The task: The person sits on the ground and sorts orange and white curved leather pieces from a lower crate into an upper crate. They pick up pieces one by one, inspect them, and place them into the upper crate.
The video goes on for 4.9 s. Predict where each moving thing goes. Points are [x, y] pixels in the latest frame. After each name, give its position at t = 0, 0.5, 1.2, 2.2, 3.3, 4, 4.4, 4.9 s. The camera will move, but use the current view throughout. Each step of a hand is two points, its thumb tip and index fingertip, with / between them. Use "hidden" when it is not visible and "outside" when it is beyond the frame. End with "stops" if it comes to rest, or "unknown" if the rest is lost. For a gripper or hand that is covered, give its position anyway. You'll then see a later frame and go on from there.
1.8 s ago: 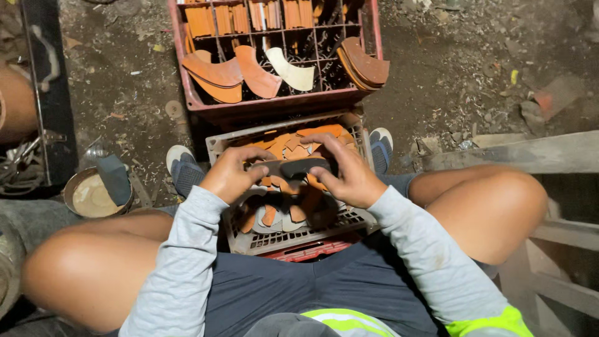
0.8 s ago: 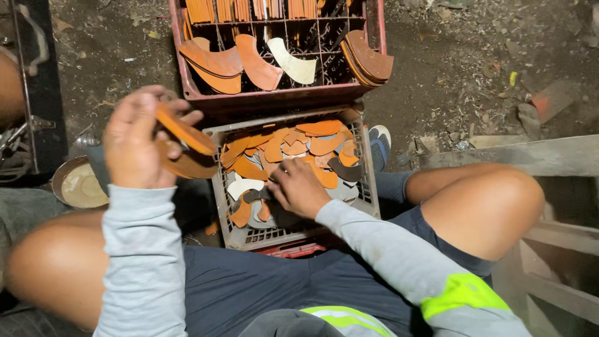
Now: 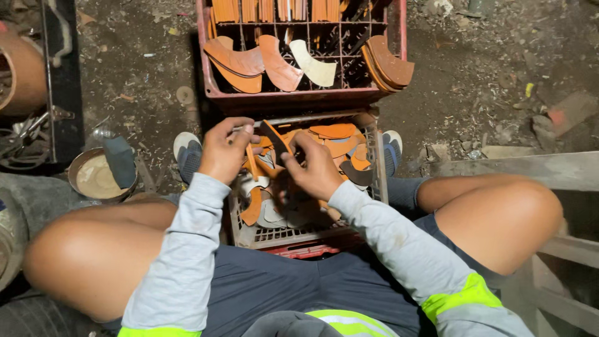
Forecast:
stack of orange curved leather pieces: [262, 156] [223, 145] [195, 139] [203, 145] [204, 156] [203, 163] [213, 165] [222, 153]
left hand: [250, 128]/[253, 123] [203, 107]/[213, 94] [174, 104]/[186, 91] [199, 116]/[207, 103] [211, 123]/[222, 122] [210, 123]/[220, 122] [224, 133]/[231, 134] [231, 141]/[229, 138]
right hand: [286, 157]/[296, 153] [284, 160]/[285, 154] [281, 215]/[262, 196] [275, 222]/[265, 209] [261, 167]/[263, 147] [267, 169]/[271, 166] [258, 161]/[257, 152] [264, 160]/[262, 155]

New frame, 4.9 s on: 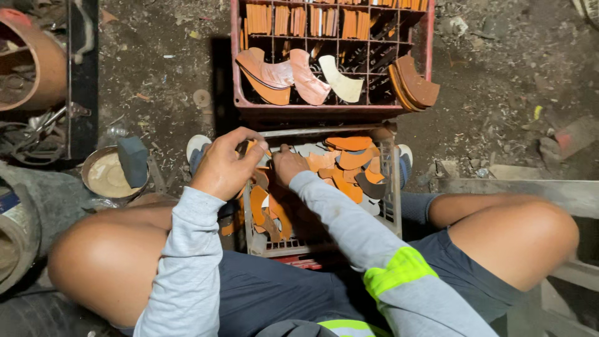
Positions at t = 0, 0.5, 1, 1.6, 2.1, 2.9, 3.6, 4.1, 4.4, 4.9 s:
stack of orange curved leather pieces: [249, 161] [321, 183] [339, 174] [334, 167] [326, 176] [329, 167] [318, 174] [299, 165] [248, 145] [255, 156]
orange curved leather piece: hidden [354, 168] [343, 162] [340, 164] [350, 160] [335, 157] hidden hidden hidden hidden
left hand: [260, 149]/[256, 146] [322, 186]/[317, 178] [330, 187]/[329, 176] [338, 191]/[332, 184] [324, 163]/[325, 162] [322, 154]/[326, 158] [299, 139]/[311, 129] [297, 133]/[303, 120] [235, 111]/[244, 106] [246, 120]/[252, 115]
right hand: [279, 166]/[277, 161] [344, 177]/[349, 167] [354, 159]/[355, 149] [339, 171]/[336, 158] [358, 156]/[353, 146] [343, 173]/[346, 159] [337, 195]/[344, 177] [361, 171]/[360, 156] [363, 179]/[367, 173] [314, 195]/[315, 176]

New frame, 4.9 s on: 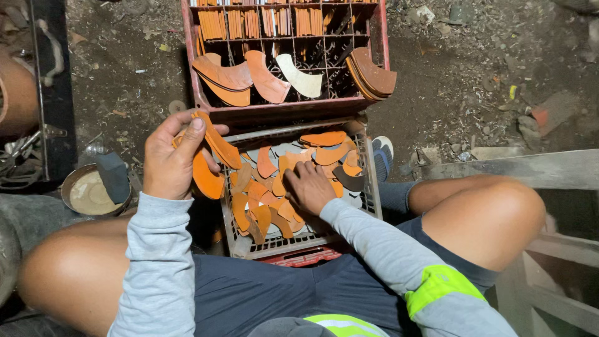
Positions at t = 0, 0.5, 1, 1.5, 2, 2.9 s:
stack of orange curved leather pieces: [213, 155] [213, 156] [225, 163] [253, 197] [260, 189] [259, 183]
left hand: [198, 121]/[208, 116] [203, 123]/[209, 117] [222, 132]/[227, 128] [264, 165]/[255, 166] [272, 168]/[256, 168] [266, 168]/[257, 166]
right hand: [292, 192]/[291, 173] [296, 172]/[305, 150] [311, 163]/[320, 145] [306, 162]/[310, 152] [294, 193]/[297, 174] [305, 168]/[307, 160]

